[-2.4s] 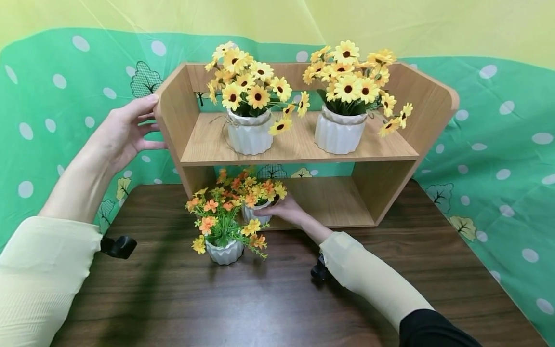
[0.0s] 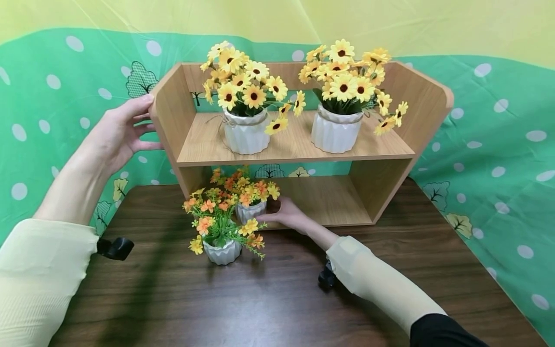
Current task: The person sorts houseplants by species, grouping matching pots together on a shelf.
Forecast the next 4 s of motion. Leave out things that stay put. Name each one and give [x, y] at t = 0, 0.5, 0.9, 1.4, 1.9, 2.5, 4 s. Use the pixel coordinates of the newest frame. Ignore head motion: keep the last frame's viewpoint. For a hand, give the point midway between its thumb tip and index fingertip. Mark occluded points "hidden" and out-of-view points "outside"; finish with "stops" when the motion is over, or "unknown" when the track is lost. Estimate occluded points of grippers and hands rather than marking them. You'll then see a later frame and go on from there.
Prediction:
white pot of small orange and yellow flowers: [222, 237] [222, 237] [222, 237] [222, 237] [222, 237] [222, 236] [226, 252]
right hand: [267, 205] [276, 211] [274, 222] [264, 232] [245, 235] [234, 236] [238, 249]

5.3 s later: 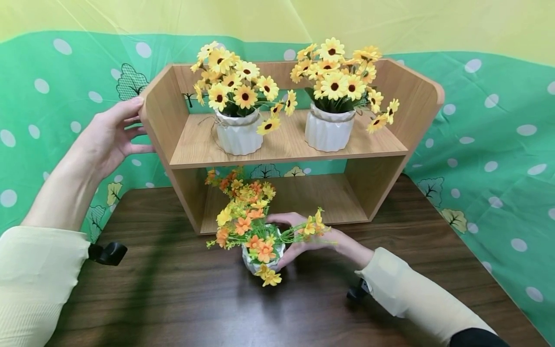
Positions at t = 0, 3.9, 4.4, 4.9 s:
white pot of small orange and yellow flowers: [262, 246] [318, 197] stops
right hand: [277, 249] [332, 207] unknown

